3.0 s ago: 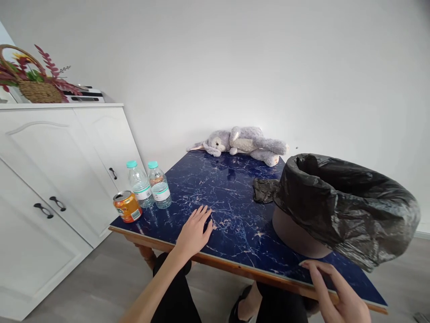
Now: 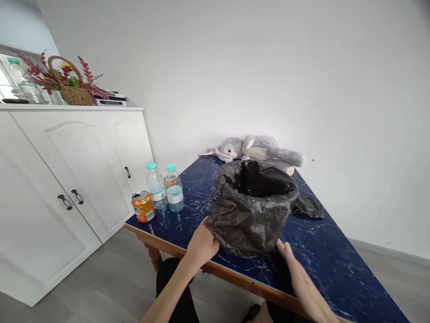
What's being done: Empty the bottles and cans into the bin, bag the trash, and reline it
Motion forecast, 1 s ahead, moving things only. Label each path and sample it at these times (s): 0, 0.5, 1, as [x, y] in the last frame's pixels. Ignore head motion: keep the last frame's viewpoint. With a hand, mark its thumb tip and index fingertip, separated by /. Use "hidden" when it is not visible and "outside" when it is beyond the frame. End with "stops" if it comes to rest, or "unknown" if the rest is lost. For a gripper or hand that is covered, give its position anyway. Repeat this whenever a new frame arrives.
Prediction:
left hand: [220, 233]/[226, 217] [200, 210]/[205, 198] [241, 223]/[215, 179]
right hand: [288, 250]/[275, 238] [292, 242]/[277, 230] [290, 172]/[280, 165]

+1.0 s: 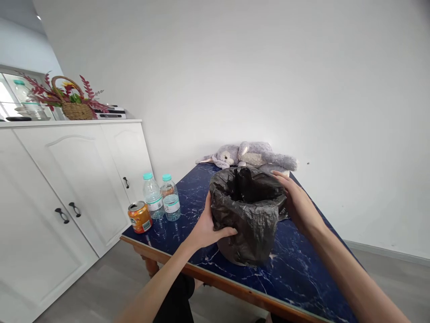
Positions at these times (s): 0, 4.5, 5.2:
clear water bottle with teal cap: [153, 197] [268, 187] [249, 191]
left hand: [234, 231]/[210, 187] [267, 184]/[271, 173] [172, 181]/[167, 176]
right hand: [278, 179]/[271, 172] [248, 164]/[244, 169] [245, 162]/[248, 169]

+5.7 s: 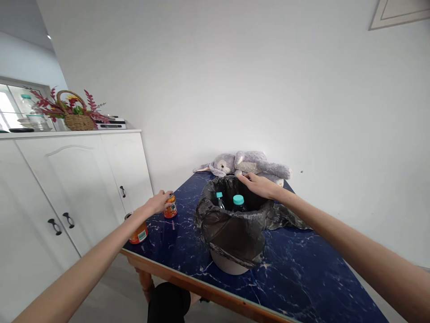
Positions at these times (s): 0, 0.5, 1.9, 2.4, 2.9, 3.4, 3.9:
translucent black trash bag: [232, 224] [232, 224] [232, 224] [232, 224] [232, 224] [235, 217] [243, 186]
orange soda can: [170, 206] [177, 173] hidden hidden hidden hidden hidden
orange soda can: [138, 232] [138, 232] [137, 230] [214, 176] [238, 203] stops
left hand: [175, 203]/[173, 193] [178, 175]/[174, 161] [146, 222]/[144, 210] [208, 180]/[206, 162] [201, 191]/[200, 193] [207, 183]/[205, 188] [207, 156]/[203, 158]
right hand: [238, 175]/[242, 180] [233, 202]/[228, 173] [233, 179]/[237, 181] [240, 168]/[240, 177] unknown

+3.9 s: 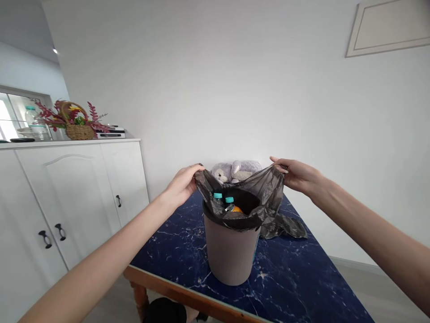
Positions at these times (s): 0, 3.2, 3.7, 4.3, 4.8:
translucent black trash bag: [241, 197] [238, 128] [157, 211] [181, 231] [174, 232]
clear water bottle with teal cap: [218, 205] [213, 163] hidden hidden hidden
clear water bottle with teal cap: [229, 204] [223, 145] hidden hidden hidden
orange soda can: [236, 211] [259, 178] [161, 240] [193, 242] [189, 235]
left hand: [208, 169]/[204, 171] [141, 22]/[138, 11] [103, 118]/[88, 110] [183, 190]/[183, 173] [179, 186]/[173, 198]

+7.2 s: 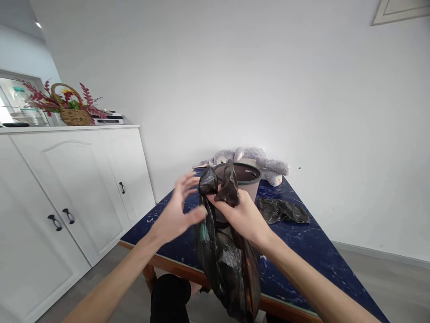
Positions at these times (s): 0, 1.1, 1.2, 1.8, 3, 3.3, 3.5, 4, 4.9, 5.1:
translucent black trash bag: [227, 249] [234, 254] [234, 252] [232, 253] [234, 256] [227, 235] [228, 241] [230, 242] [230, 251] [225, 248]
left hand: [211, 208]/[200, 173] [222, 182]/[218, 199] [232, 190]/[219, 201] [220, 183]/[221, 192] [235, 216]/[202, 174] [229, 214]/[225, 202] [226, 207]/[225, 209] [223, 203]/[226, 211] [235, 186]/[236, 187] [223, 180]/[223, 182]
right hand: [211, 198]/[213, 204] [233, 180]/[241, 197] [221, 194]/[230, 207] [246, 180]/[242, 190] [214, 182]/[202, 193] [212, 192]/[210, 193] [215, 192]/[213, 198] unknown

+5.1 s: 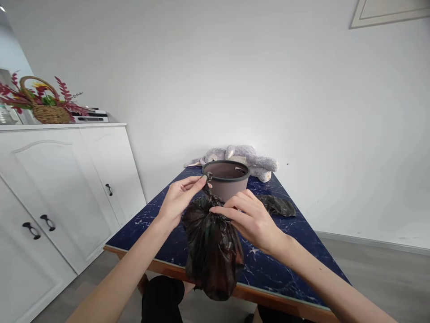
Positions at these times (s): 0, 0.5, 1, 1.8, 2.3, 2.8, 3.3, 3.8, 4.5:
translucent black trash bag: [212, 248] [211, 247] [215, 251] [308, 239] [311, 235] [326, 250] [318, 247] [327, 247] [316, 238]
left hand: [209, 179]/[211, 182] [188, 187]/[186, 186] [195, 185]/[197, 189] [177, 218]/[175, 222] [178, 222]/[177, 223] stops
right hand: [228, 214]/[212, 211] [254, 244]/[239, 241] [207, 221]/[208, 219] [305, 202]/[309, 209] [329, 205]/[332, 198] [336, 266]/[380, 242] [327, 264]/[358, 248] [344, 267]/[384, 253] [357, 266]/[384, 254]

